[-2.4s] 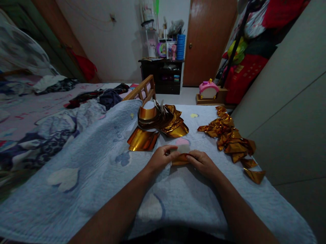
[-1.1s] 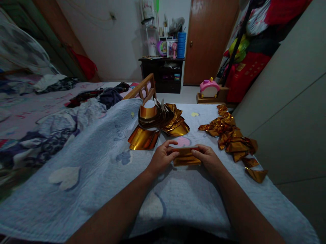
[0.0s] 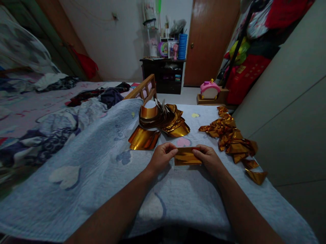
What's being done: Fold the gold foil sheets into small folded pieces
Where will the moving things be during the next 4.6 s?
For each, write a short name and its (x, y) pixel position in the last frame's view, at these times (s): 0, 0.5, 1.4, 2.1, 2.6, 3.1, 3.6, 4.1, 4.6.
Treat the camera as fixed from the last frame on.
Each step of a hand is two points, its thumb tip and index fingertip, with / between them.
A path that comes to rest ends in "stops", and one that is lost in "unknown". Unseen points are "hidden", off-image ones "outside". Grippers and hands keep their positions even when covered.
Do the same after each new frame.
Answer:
gold foil sheet with white backing: (187, 157) (187, 156) (187, 156) (184, 158) (183, 158) stops
left hand: (179, 151)/(177, 153) (179, 151)/(177, 152) (179, 150)/(177, 152) (174, 152)/(175, 155) (175, 153)/(179, 151) (181, 161)/(179, 156) (181, 163)/(179, 155) (176, 165)/(179, 156) (175, 166)/(179, 157)
right hand: (192, 151)/(192, 154) (191, 151)/(192, 153) (191, 150)/(192, 154) (191, 151)/(191, 154) (190, 152)/(190, 153) (192, 151)/(190, 148) (183, 159)/(179, 159) (180, 162)/(181, 158) (186, 163)/(187, 154)

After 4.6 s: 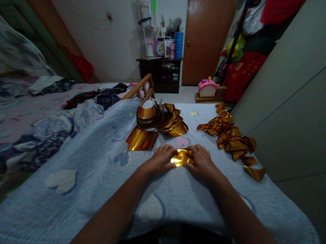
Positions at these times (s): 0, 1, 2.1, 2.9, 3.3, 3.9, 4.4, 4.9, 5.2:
left hand: (174, 165)/(178, 156) (177, 171)/(179, 155) (174, 161)/(176, 162) (174, 157)/(172, 160) (173, 157)/(170, 159) stops
right hand: (185, 162)/(186, 153) (185, 167)/(183, 162) (188, 159)/(188, 162) (189, 156)/(190, 160) (189, 156)/(191, 159) stops

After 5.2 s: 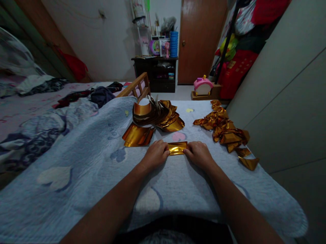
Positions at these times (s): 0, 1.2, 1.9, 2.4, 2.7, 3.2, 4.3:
left hand: (169, 151)/(167, 153) (175, 155)/(175, 157) (175, 161)/(177, 160) (170, 153)/(170, 154) stops
right hand: (185, 149)/(188, 152) (186, 149)/(188, 153) (181, 149)/(177, 148) (178, 149)/(177, 152) (175, 150)/(176, 150) (176, 152)/(175, 141) (177, 150)/(177, 136)

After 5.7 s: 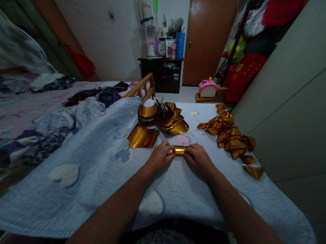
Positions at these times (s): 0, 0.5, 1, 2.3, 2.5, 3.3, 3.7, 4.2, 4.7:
gold foil sheet with white backing: (179, 150) (180, 147) (180, 145) (183, 147) (183, 148) (180, 148) (184, 148) (182, 141) (182, 147)
left hand: (174, 154)/(175, 155) (173, 147)/(173, 144) (178, 145)/(172, 141) (175, 147)/(177, 141) (176, 147)/(179, 145) (174, 142)/(173, 143) (176, 146)/(173, 146) (187, 157)/(187, 149) (178, 146)/(179, 147)
right hand: (185, 154)/(184, 155) (191, 153)/(188, 154) (187, 154)/(185, 155) (189, 155)/(187, 154) (190, 154)/(187, 152) (189, 149)/(188, 148) (190, 149)/(191, 148) (183, 156)/(182, 150) (192, 145)/(195, 137)

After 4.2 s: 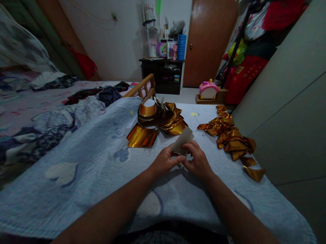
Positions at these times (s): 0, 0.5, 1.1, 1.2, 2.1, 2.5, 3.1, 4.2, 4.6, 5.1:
gold foil sheet with white backing: (181, 142) (181, 148) (185, 148) (185, 149) (179, 146) (180, 145) (180, 144) (182, 143) stops
left hand: (186, 158)/(186, 150) (177, 147)/(179, 148) (179, 150)/(181, 147) (181, 151)/(183, 149) (175, 148)/(176, 144) (178, 149)/(178, 145) (178, 149)/(179, 145) (181, 150)/(179, 148) (182, 150)/(177, 147) (182, 149)/(174, 141)
right hand: (182, 156)/(181, 151) (192, 146)/(194, 138) (194, 143)/(196, 142) (193, 143)/(194, 142) (185, 158)/(184, 150) (186, 154)/(185, 151) (187, 151)/(187, 154) (188, 147)/(188, 144) (188, 146)/(189, 149) (188, 147)/(190, 150)

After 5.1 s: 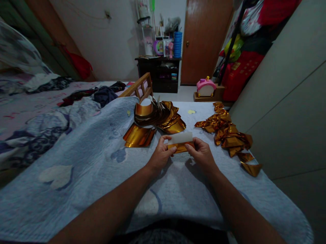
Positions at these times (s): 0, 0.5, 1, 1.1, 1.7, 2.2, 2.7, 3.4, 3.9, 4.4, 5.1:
left hand: (179, 147)/(171, 140) (179, 148)/(177, 141) (178, 148)/(177, 141) (178, 148)/(176, 141) (177, 149)/(174, 145) (176, 149)/(174, 145) (177, 149)/(176, 141) (178, 148)/(177, 140) (178, 148)/(177, 141) (177, 147)/(177, 141) (171, 149)/(172, 145)

